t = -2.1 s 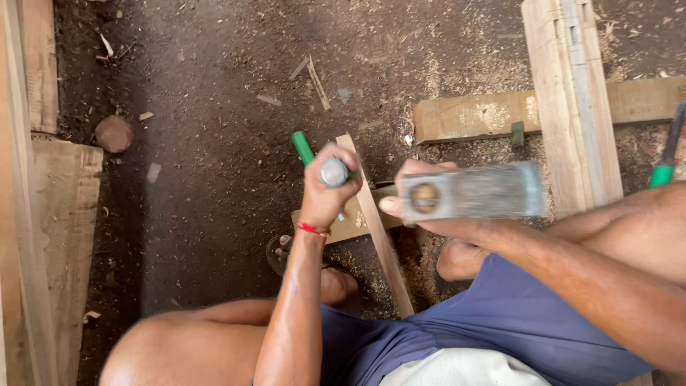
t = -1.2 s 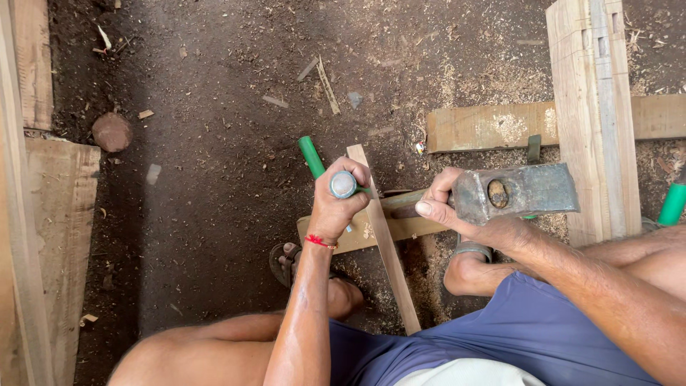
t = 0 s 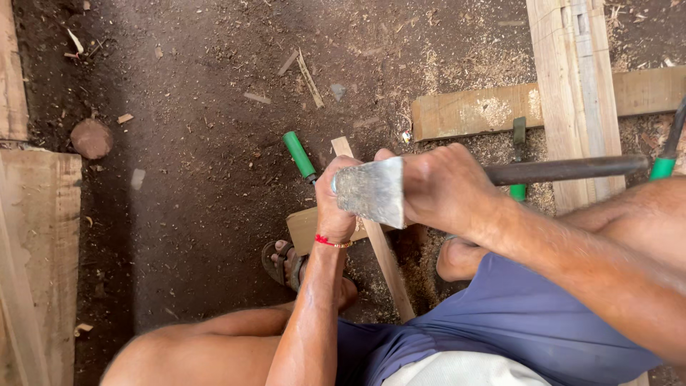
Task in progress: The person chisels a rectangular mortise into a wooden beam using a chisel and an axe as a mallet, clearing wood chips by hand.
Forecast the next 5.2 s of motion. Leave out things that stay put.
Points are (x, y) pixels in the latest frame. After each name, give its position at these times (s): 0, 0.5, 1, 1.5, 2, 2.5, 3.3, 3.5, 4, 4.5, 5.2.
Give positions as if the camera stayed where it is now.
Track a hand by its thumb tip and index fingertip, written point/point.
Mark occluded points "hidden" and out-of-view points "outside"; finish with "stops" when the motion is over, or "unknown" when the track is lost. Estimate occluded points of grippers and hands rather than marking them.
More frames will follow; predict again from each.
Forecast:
adze-like axe with dark wooden handle: (399, 187) (437, 185) (467, 191) (456, 175) (407, 188) (395, 177) (405, 167) (432, 164) (533, 130) (499, 145) (423, 200)
wide chisel with green handle: (336, 186) (343, 182) (350, 178) (350, 185) hidden hidden (356, 183) (352, 175) (326, 171) (344, 175) (362, 180)
left hand: (374, 180)/(365, 171) (388, 182)/(376, 163) (371, 180)/(363, 170) (380, 189)/(371, 171) (376, 179)/(370, 172) (379, 181)/(371, 167) (379, 191)/(374, 165) (374, 189)/(368, 170) (354, 176)/(340, 163) (364, 187)/(355, 171) (389, 181)/(380, 172)
right hand: (381, 184)/(394, 184) (401, 188)/(398, 174) (427, 181)/(427, 167) (420, 189)/(412, 153) (398, 172)/(415, 191) (398, 178)/(403, 174) (407, 181)/(402, 169) (417, 188)/(412, 166) (439, 159)/(453, 157) (427, 176)/(439, 163) (399, 201)/(416, 180)

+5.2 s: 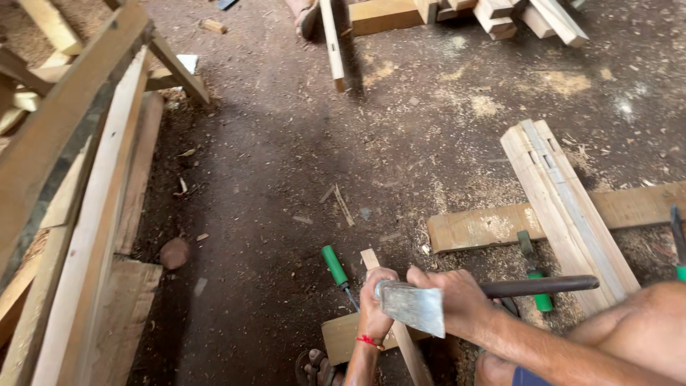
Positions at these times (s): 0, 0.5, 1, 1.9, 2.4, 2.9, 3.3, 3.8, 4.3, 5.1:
adze-like axe with dark wooden handle: (429, 303) (433, 293) (482, 333) (464, 357) (505, 374) (477, 328) (466, 311) stops
wide chisel with green handle: (382, 292) (384, 286) (385, 280) (452, 246) stops
narrow chisel with long green handle: (344, 284) (344, 284) (344, 284) (344, 284) (344, 284) (344, 295) (317, 243) (351, 266) (364, 268) (366, 269)
left hand: (404, 292)/(396, 285) (405, 287)/(400, 281) (403, 283)/(397, 272) (451, 255)/(459, 248) (429, 245)/(450, 229) (347, 288)/(341, 293) (333, 250)/(325, 246) (378, 263)/(366, 260) (389, 271)/(378, 263) (390, 273)/(380, 264)
right hand: (409, 305)/(421, 287) (413, 298)/(426, 288) (425, 344)/(440, 333) (447, 371)/(444, 359) outside/(458, 379) (425, 342)/(445, 338) (413, 333)/(432, 325) stops

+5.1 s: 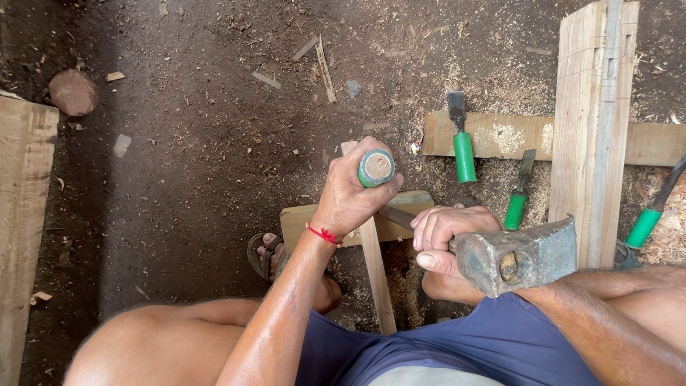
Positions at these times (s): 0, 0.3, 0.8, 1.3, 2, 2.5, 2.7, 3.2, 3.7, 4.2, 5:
adze-like axe with dark wooden handle: (499, 257) (500, 258) (497, 255) (541, 211) (457, 213) (486, 196) (591, 189) (574, 160) (539, 173) (470, 199) (419, 176)
narrow chisel with long green handle: (373, 172) (376, 172) (391, 177) (394, 184) (368, 199) (362, 166) (367, 148) (333, 165) (340, 176) (359, 188) (370, 163)
left hand: (401, 179)/(389, 163) (402, 180)/(391, 166) (409, 189)/(403, 170) (407, 197)/(404, 176) (398, 207)/(397, 180) (396, 169)/(386, 161) (412, 153)/(390, 146) (368, 173)/(352, 171) (372, 186)/(357, 181) (388, 197)/(377, 182) (388, 201)/(382, 168)
right hand: (420, 262)/(444, 257) (418, 261)/(443, 255) (415, 259)/(441, 257) (452, 211)/(468, 190) (423, 210)/(427, 193) (439, 210)/(442, 189) (468, 189)/(491, 181) (478, 170)/(503, 162) (456, 184)/(467, 165) (425, 226)/(433, 171) (408, 186)/(407, 175)

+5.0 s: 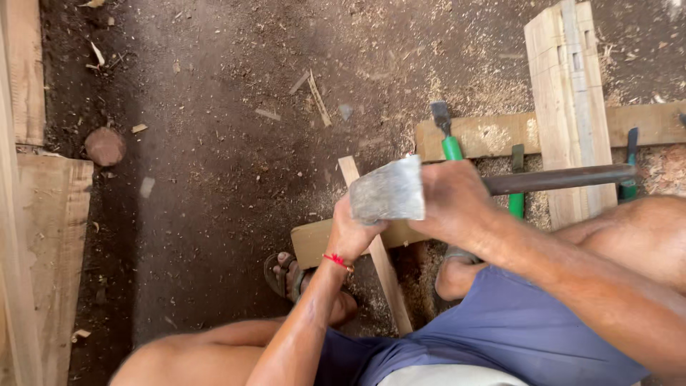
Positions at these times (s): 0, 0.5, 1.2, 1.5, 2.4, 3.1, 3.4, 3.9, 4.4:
adze-like axe with dark wooden handle: (409, 190) (496, 211) (483, 241) (482, 247) (476, 246) (473, 210) (486, 211) (443, 195) (519, 141)
narrow chisel with long green handle: (363, 179) (365, 159) (368, 170) (353, 166) (348, 173) (367, 183) (369, 180) (373, 199) (329, 169)
left hand: (389, 217)/(380, 187) (387, 162)/(380, 157) (383, 171)/(372, 152) (378, 177)/(368, 165) (370, 181)/(362, 169) (385, 195)/(388, 173) (382, 193)/(387, 171) (390, 194)/(395, 167) (358, 177)/(341, 157)
right hand: (401, 201)/(399, 190) (416, 210)/(425, 208) (417, 255)/(433, 246) (414, 266)/(435, 253) (412, 264)/(428, 252) (411, 214)/(414, 199) (418, 202)/(424, 191) (415, 194)/(417, 189) (445, 183)/(452, 159)

